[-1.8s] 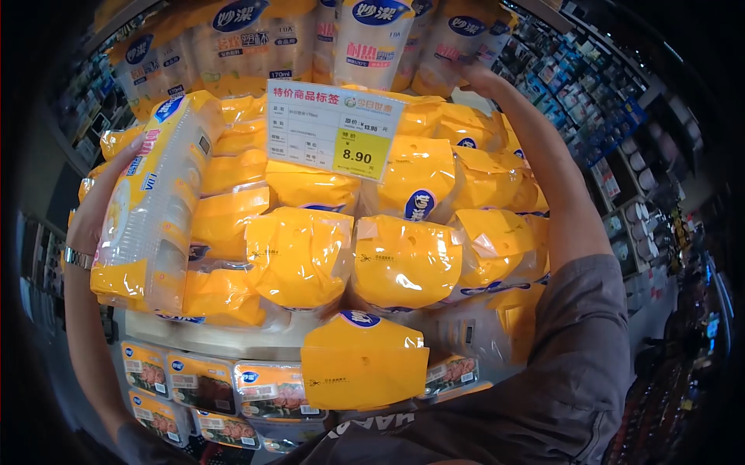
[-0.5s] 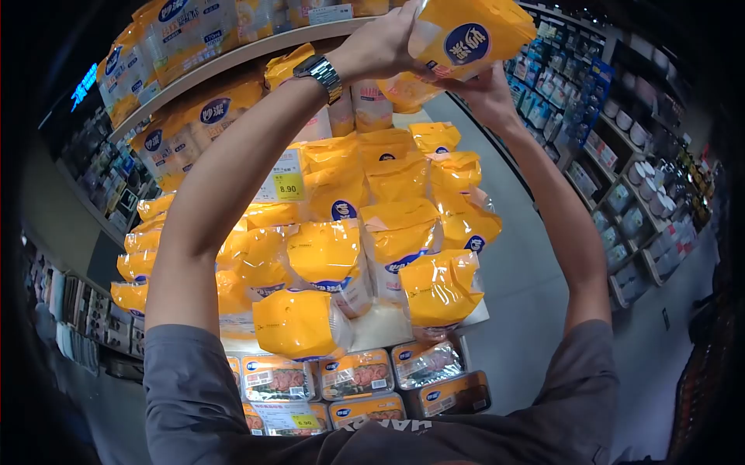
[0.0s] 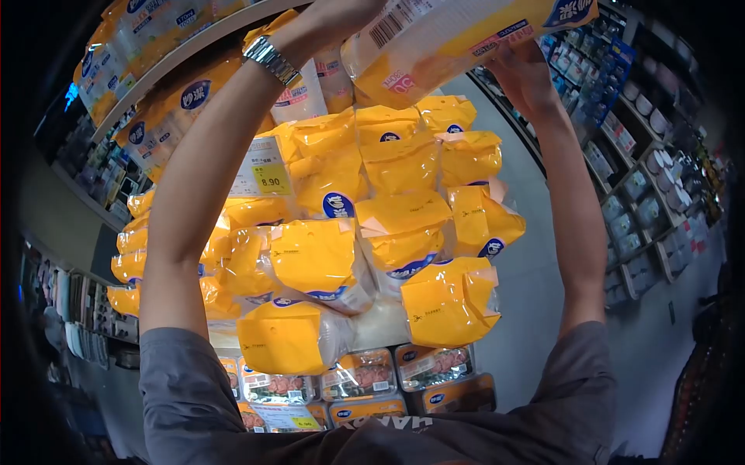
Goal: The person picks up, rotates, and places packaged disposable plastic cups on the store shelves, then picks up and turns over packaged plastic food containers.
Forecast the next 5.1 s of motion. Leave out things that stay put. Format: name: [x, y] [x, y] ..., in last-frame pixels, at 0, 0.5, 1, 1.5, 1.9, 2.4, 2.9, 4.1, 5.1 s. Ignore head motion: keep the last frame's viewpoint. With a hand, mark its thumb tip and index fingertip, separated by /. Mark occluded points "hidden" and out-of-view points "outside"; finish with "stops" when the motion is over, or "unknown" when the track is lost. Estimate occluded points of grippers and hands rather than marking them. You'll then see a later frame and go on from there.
yellow pack of disposable plastic cups: [466, 41] [400, 21] [475, 27] [450, 34] [435, 46] [421, 50] [419, 54] [391, 43] [391, 43]
yellow pack of disposable plastic cups: [293, 91] [293, 91] [293, 91] [293, 91] [293, 91] [293, 91] [293, 91] [260, 93] [279, 99]
left hand: outside [420, 9]/outside outside [434, 60]/[412, 39] [414, 76]/[399, 62] [387, 72]/[387, 64] [395, 81]/[391, 75] [270, 88]/[256, 70] unknown
right hand: [501, 42]/[487, 18] outside [495, 9]/outside [434, 63]/[441, 28] [431, 69]/[439, 53] [420, 64]/[437, 43] [417, 63]/[433, 44] [295, 90]/[314, 74] unknown

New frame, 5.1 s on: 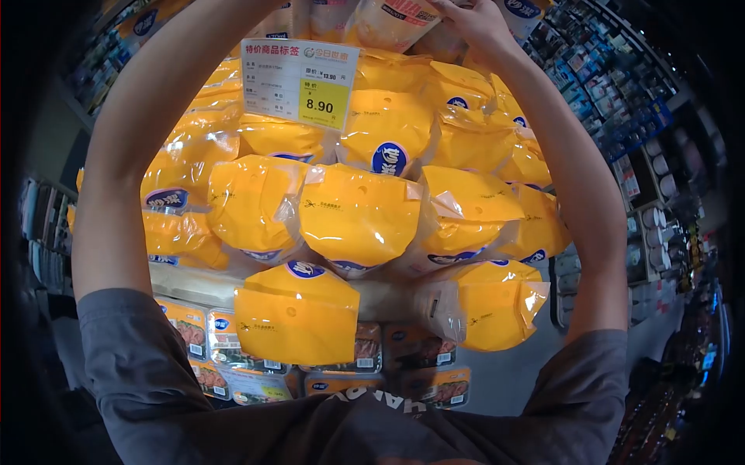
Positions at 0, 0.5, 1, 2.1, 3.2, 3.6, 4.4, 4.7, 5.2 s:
yellow pack of disposable plastic cups: [408, 11] [436, 21] [435, 3] hidden hidden hidden hidden hidden hidden

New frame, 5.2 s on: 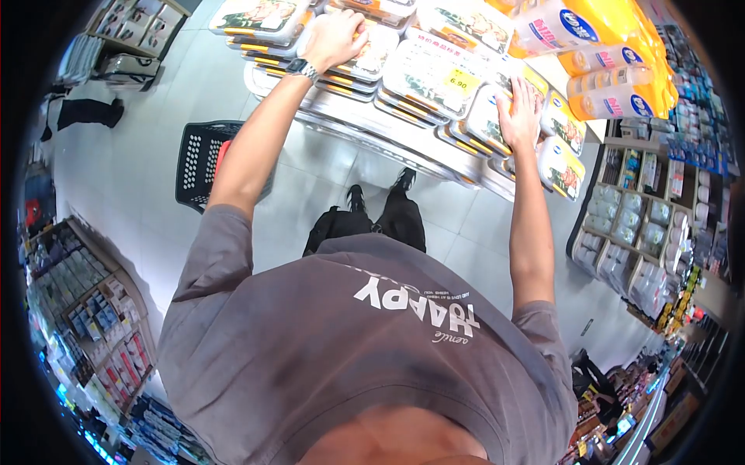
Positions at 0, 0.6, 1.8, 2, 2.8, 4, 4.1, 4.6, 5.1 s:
left hand: [369, 28]/[357, 27] [371, 29]/[359, 24] [376, 29]/[359, 31] [377, 29]/[359, 30] [380, 31]/[360, 32] [381, 31]/[362, 33] [382, 31]/[362, 33] [382, 28]/[366, 30] [375, 66]/[374, 75]
right hand: [499, 97]/[516, 78] [498, 98]/[516, 77] [499, 98]/[518, 79] [500, 97]/[517, 80] [506, 101]/[527, 84] [510, 101]/[529, 85] [505, 100]/[523, 84] [507, 103]/[521, 85] [597, 156]/[598, 147]

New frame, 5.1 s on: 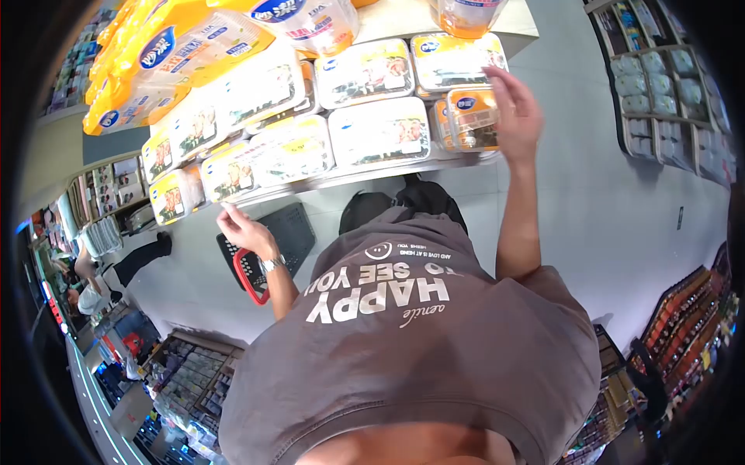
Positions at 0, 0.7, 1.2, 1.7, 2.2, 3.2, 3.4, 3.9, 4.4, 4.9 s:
pack of clear plastic food containers with orange label: [475, 120] [487, 116] [478, 117] [475, 118] [472, 120] [508, 152] [495, 162] [373, 235] [336, 285] [328, 282]
left hand: [231, 205]/[240, 206] [453, 174]/[437, 157] [443, 157]/[450, 155] [431, 160]/[439, 158] [426, 163]/[437, 160] [468, 199]/[461, 169] [447, 198]/[427, 152] [308, 256]/[325, 236] [292, 316]/[295, 297] [277, 305]/[293, 293]
right hand: [494, 87]/[491, 72] [513, 123]/[499, 120] [499, 123]/[485, 120] [516, 121]/[501, 115] [516, 110]/[499, 104] [553, 161]/[544, 139] [538, 173]/[532, 138] [377, 262]/[376, 217] [319, 305]/[319, 288] [304, 298]/[311, 283]

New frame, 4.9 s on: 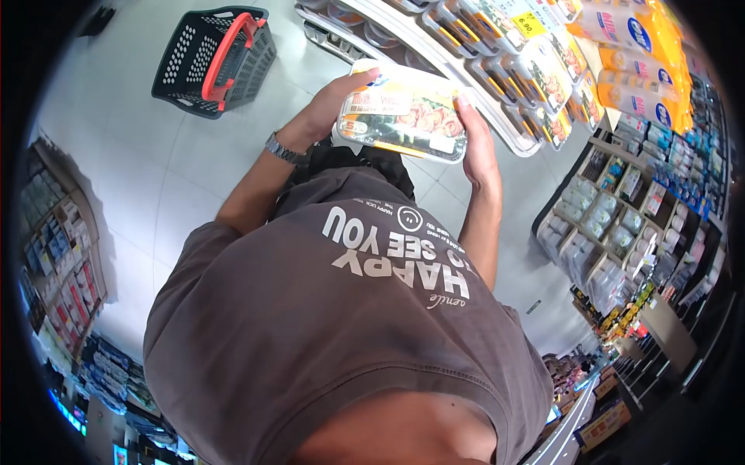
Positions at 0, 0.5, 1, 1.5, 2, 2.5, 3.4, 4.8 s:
pack of clear plastic food containers with orange label: [403, 114] [421, 117] [403, 123] [393, 147] [405, 143] [410, 138] [408, 135] [456, 145]
left hand: [372, 73]/[387, 84] [391, 104]/[397, 73] [369, 152]/[385, 69] [376, 137]/[389, 95] [377, 101]/[389, 100] [382, 137]/[384, 81] [391, 130]/[384, 103] [431, 123]/[430, 107]
right hand: [460, 99]/[444, 95] [471, 124]/[474, 89] [439, 157]/[451, 97] [430, 164]/[453, 105] [429, 172]/[460, 112] [448, 155]/[467, 106] [416, 179]/[451, 118] [506, 173]/[482, 126]

